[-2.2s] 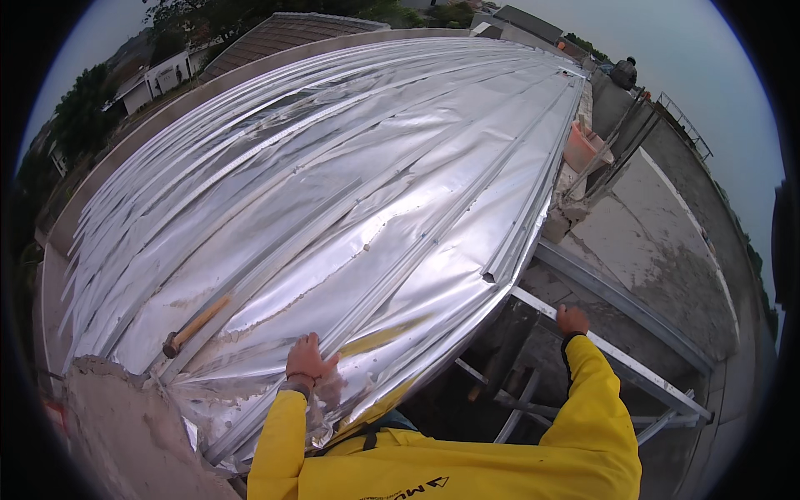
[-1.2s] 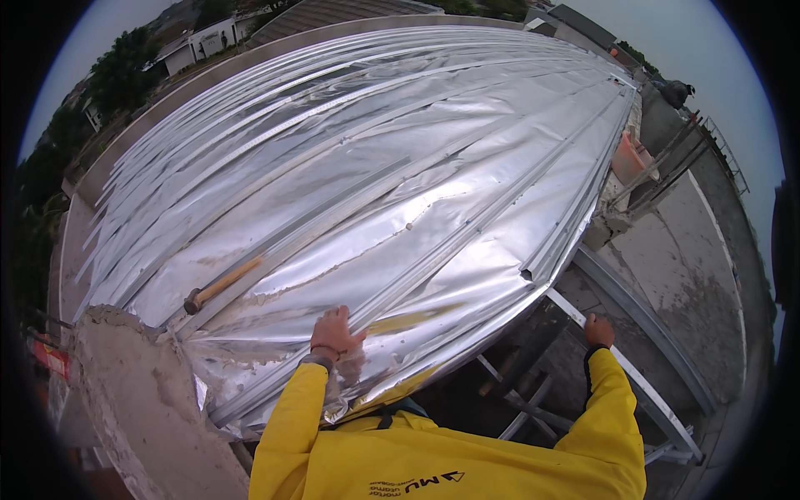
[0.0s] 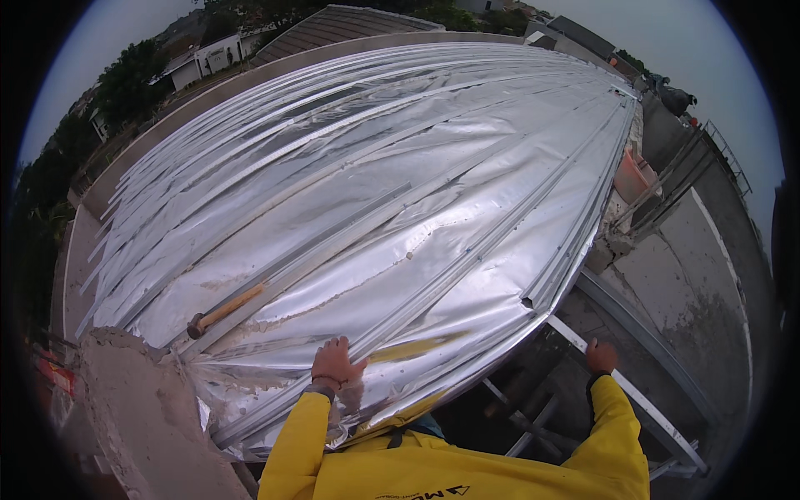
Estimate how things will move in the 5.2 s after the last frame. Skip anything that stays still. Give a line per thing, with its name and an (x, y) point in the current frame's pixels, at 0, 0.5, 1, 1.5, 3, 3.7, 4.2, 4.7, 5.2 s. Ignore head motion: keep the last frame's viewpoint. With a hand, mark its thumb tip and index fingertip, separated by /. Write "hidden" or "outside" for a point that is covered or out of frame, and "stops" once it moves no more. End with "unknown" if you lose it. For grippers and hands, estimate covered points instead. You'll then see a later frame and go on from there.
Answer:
left hand: (365, 362)/(344, 346) (365, 361)/(343, 345) (358, 362)/(340, 346) (356, 363)/(337, 348) (339, 371)/(321, 355) (333, 368)/(316, 353) (333, 367)/(314, 352) (326, 362)/(306, 344) (326, 355)/(304, 336)
right hand: (594, 338)/(597, 351) (593, 341)/(595, 353) (591, 342)/(592, 356) (590, 345)/(591, 361) (586, 349)/(586, 364) (585, 348)/(583, 362) stops

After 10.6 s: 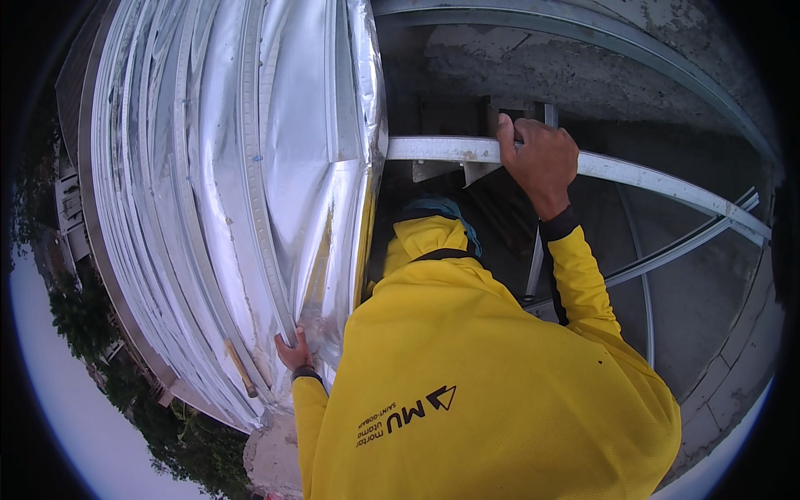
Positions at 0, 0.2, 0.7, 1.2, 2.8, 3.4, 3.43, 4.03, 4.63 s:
steel chisel with orange grip: hidden hidden hidden hidden hidden (247, 166) (245, 208) (282, 339) (278, 350)
left hand: (300, 328)/(286, 332) (299, 328)/(286, 332) (301, 327)/(285, 335) (286, 330)/(288, 318) (308, 316)/(288, 322) (305, 313)/(283, 319) (304, 315)/(283, 320) (294, 355)/(281, 357) (280, 361)/(285, 355)

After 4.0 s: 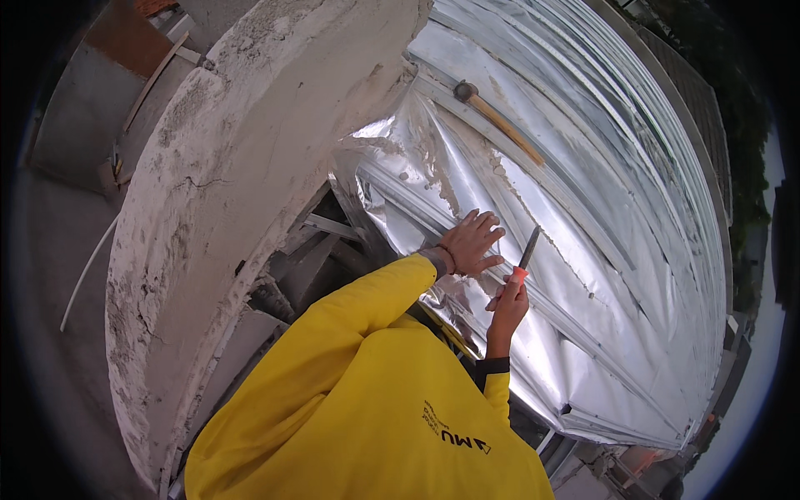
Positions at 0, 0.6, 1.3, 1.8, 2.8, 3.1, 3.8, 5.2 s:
wooden-handled club hammer: (498, 121) (498, 121) (498, 121) (497, 122) (475, 174) (517, 205) (508, 194) (437, 149)
steel chisel with orange grip: (521, 267) (507, 232) (489, 221) (382, 162) (395, 108) (408, 87) (415, 109) (414, 93)
left hand: (500, 261)/(501, 230) (511, 245)/(497, 233) (499, 221)/(492, 227) (394, 156)/(389, 158) (410, 91)/(405, 95) (425, 76)/(419, 83) (429, 100)/(423, 105) (432, 87)/(426, 91)
right hand: (517, 276)/(504, 280) (518, 247)/(509, 241) (528, 188)/(540, 174) (506, 141)/(516, 130) (461, 158)/(458, 165) (500, 188)/(490, 190) (494, 177)/(485, 184) (441, 137)/(439, 146)

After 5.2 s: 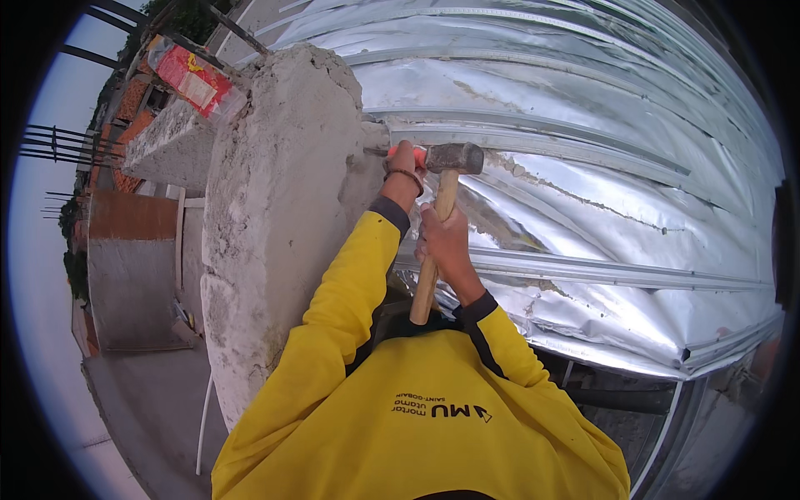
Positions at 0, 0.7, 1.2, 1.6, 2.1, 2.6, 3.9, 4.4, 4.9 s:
wooden-handled club hammer: (440, 220) (436, 236) (491, 215) (600, 238) (470, 231) (427, 235) (426, 227) (627, 223) (586, 241)
right hand: (439, 203)/(443, 209) (423, 207)/(430, 217) (508, 194)/(507, 209) (654, 195)/(639, 205) (461, 219)/(465, 227) (415, 213)/(422, 222) (410, 218)/(419, 219) (674, 204)/(652, 225) (628, 198)/(622, 210)

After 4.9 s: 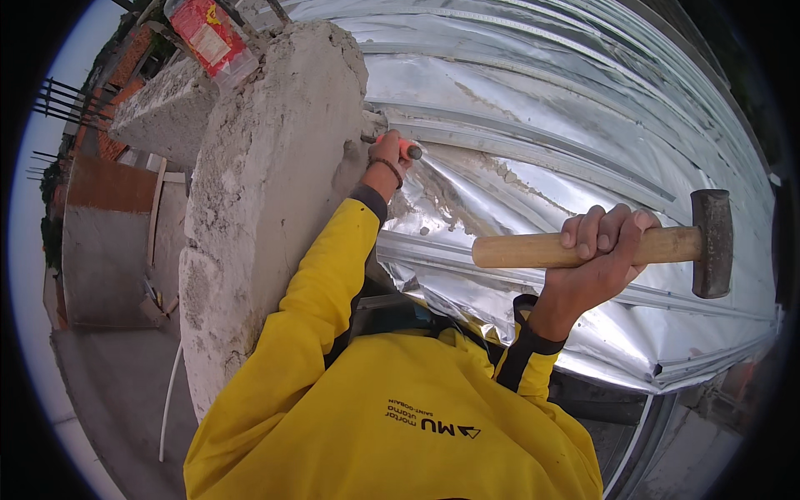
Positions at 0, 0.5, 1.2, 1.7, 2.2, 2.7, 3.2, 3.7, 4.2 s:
wooden-handled club hammer: (610, 247) (443, 218) (434, 234) (598, 253) (437, 236) (602, 259) (685, 275) (545, 234) (445, 236)
right hand: (635, 215)/(626, 226) (429, 202)/(438, 208) (417, 223)/(426, 226) (590, 229)/(592, 235) (425, 221)/(433, 221) (618, 237)/(618, 245) (715, 267)/(702, 280) (538, 214)/(543, 220) (426, 212)/(435, 214)

